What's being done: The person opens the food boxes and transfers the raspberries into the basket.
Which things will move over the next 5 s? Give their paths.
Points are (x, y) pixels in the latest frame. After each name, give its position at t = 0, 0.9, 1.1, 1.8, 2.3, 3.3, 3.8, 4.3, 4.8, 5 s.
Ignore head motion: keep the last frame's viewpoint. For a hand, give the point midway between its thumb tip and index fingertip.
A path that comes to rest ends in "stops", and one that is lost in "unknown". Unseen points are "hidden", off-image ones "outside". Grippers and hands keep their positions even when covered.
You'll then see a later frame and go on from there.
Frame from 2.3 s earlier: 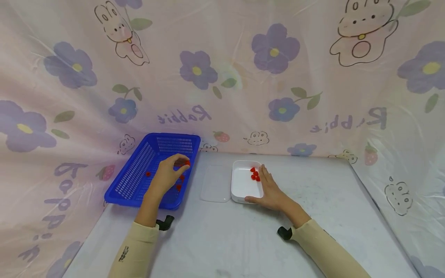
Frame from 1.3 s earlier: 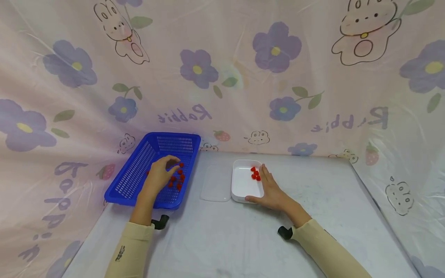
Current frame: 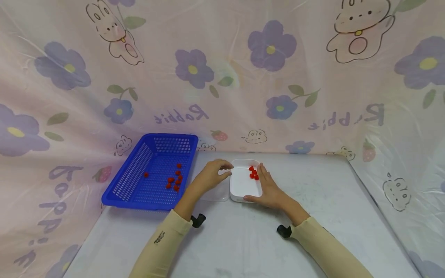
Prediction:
red raspberry: (252, 176) (252, 176) (252, 176) (252, 176) (252, 176) (251, 174) (247, 173) (239, 170) (228, 165) (222, 164)
left hand: (234, 172) (250, 174) (251, 175) (254, 173) (254, 177) (253, 176) (249, 174) (241, 172) (229, 166) (224, 164)

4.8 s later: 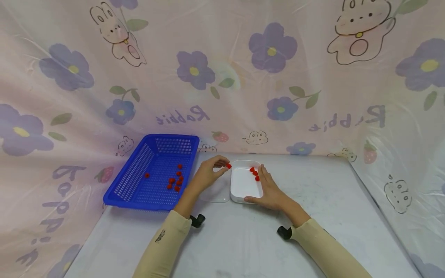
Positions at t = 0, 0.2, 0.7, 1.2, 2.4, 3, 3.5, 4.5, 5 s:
red raspberry: (229, 166) (223, 165) (207, 165) (189, 167) hidden hidden hidden hidden hidden
left hand: (230, 167) (225, 165) (208, 166) (190, 170) (179, 168) (206, 167) (229, 170) (250, 170) (252, 170)

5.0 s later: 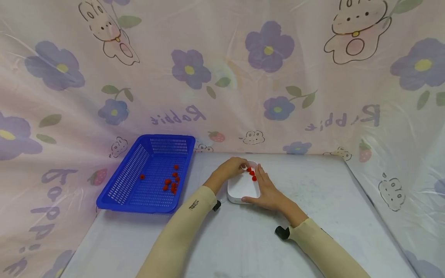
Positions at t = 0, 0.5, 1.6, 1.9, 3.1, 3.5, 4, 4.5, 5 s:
red raspberry: (249, 169) (249, 169) (246, 173) (247, 173) (236, 170) (230, 170) (215, 167) (190, 164) (175, 169)
left hand: (249, 169) (251, 169) (249, 174) (250, 174) (239, 172) (232, 172) (217, 169) (193, 167) (177, 168)

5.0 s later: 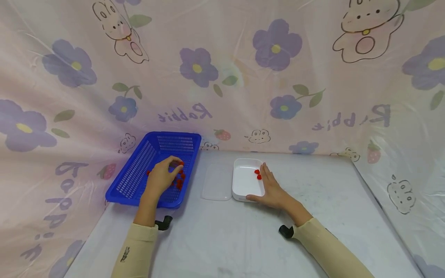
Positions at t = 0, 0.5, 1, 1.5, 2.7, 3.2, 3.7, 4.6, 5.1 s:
left hand: (183, 165) (180, 165) (197, 162) (227, 164) (257, 170) (259, 171) stops

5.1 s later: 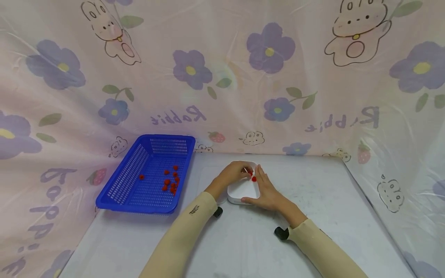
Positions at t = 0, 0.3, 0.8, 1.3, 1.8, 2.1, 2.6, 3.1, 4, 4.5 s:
red raspberry: (250, 173) (248, 173) (242, 172) (234, 171) (218, 165) (208, 164) (186, 163) (177, 167) hidden hidden
left hand: (254, 175) (252, 174) (246, 173) (238, 173) (221, 166) (211, 165) (189, 164) (179, 168) (188, 164) (214, 167)

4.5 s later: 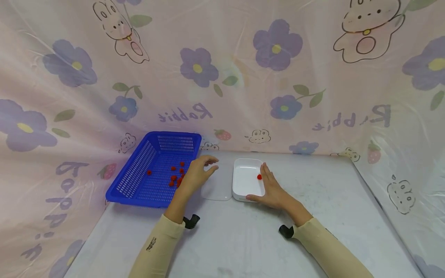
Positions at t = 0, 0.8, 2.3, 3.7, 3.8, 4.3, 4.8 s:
red raspberry: (259, 177) (259, 177) (260, 176) (252, 172) (250, 171) (236, 168) (224, 162)
left hand: (220, 165) (253, 174) (262, 177) (255, 173) (253, 172) (238, 169) (225, 164)

